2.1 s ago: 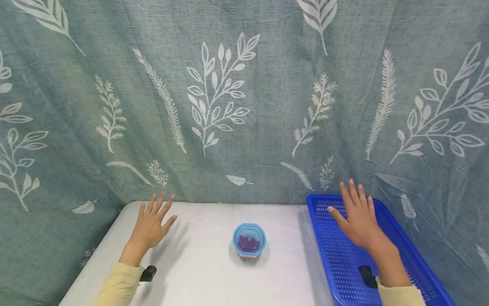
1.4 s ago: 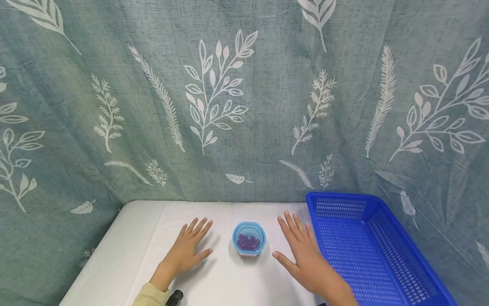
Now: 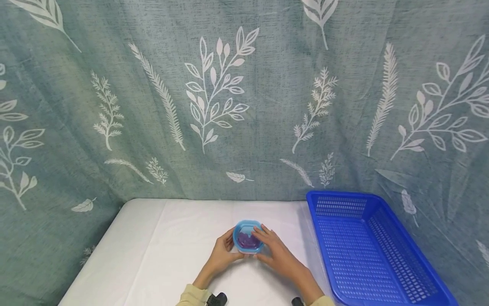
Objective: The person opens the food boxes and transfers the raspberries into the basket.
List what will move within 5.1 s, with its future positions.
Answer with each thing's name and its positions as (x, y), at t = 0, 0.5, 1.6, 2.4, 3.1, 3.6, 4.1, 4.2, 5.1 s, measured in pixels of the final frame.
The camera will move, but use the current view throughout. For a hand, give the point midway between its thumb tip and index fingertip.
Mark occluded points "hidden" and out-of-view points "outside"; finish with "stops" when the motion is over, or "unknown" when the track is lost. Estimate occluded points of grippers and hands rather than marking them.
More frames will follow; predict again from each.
light blue plastic lid: (249, 236) (249, 236) (248, 235) (248, 231) (252, 223) (258, 214) (263, 210) (264, 209) (266, 217)
right hand: (259, 240) (259, 241) (259, 239) (260, 235) (264, 222) (270, 212) (275, 206) (276, 206) (279, 209)

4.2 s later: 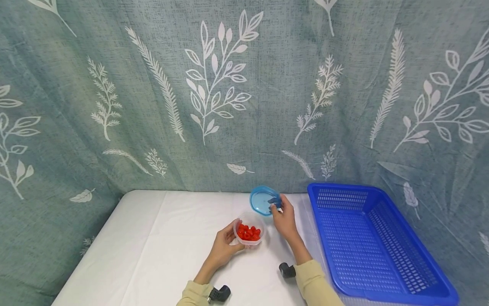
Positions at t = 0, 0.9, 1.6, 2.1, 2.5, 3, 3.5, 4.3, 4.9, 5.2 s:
light blue plastic lid: (265, 201) (266, 209) stops
right hand: (277, 198) (279, 201) (279, 202) (278, 202) (278, 199) (271, 193) (260, 204) (256, 226) (255, 230) (253, 234)

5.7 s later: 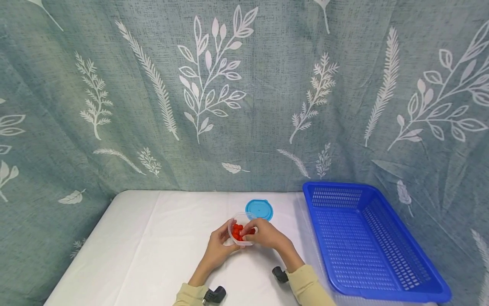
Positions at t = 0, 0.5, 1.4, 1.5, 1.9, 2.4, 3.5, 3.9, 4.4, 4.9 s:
red raspberry: hidden hidden (245, 230) (245, 230) (247, 226) (248, 225) (318, 189) (319, 192) (322, 201) (322, 212)
right hand: (249, 234) (249, 236) (249, 229) (249, 229) (253, 224) (253, 222) (319, 190) (321, 193) (323, 201) (325, 212)

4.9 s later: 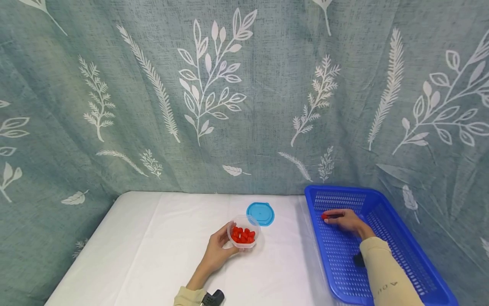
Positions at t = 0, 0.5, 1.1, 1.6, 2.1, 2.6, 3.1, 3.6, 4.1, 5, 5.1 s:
right hand: (327, 216) (327, 212) (318, 169) (301, 160) (275, 190) (257, 216) (255, 224) (253, 228) (250, 231) stops

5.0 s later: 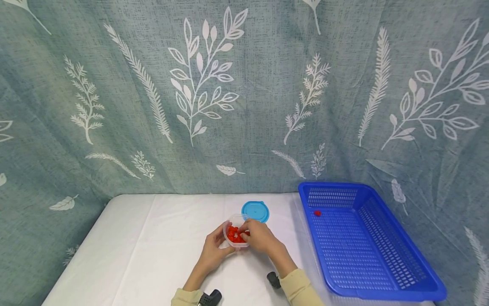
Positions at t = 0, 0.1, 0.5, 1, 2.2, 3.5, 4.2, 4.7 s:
red raspberry: hidden hidden hidden hidden (241, 230) (241, 225) (252, 222) (284, 195)
right hand: (246, 232) (246, 232) (247, 230) (246, 231) (245, 227) (246, 223) (256, 222) (288, 195)

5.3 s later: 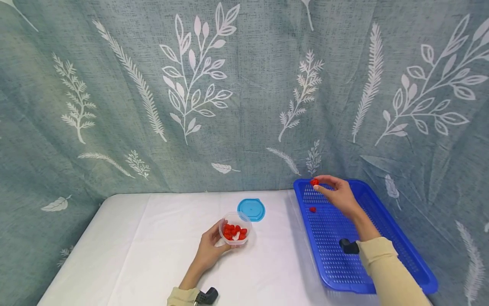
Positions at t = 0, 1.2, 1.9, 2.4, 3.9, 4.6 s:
red raspberry: (315, 182) (320, 208) stops
right hand: (317, 182) (323, 207) (323, 203) (310, 162) (243, 225) (243, 227)

